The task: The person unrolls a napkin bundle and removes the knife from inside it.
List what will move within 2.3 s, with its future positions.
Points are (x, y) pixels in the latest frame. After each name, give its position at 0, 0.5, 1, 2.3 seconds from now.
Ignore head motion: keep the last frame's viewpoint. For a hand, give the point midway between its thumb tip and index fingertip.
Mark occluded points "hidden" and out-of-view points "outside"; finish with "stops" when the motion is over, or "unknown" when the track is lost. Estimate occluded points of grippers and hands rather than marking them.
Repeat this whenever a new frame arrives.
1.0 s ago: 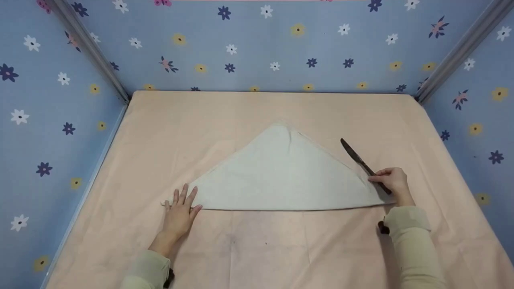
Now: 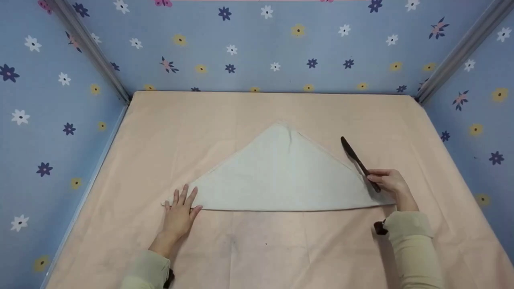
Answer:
dark table knife: (360, 164) (360, 157) (358, 149) (354, 141)
right hand: (361, 170) (359, 164) (356, 156) (350, 146)

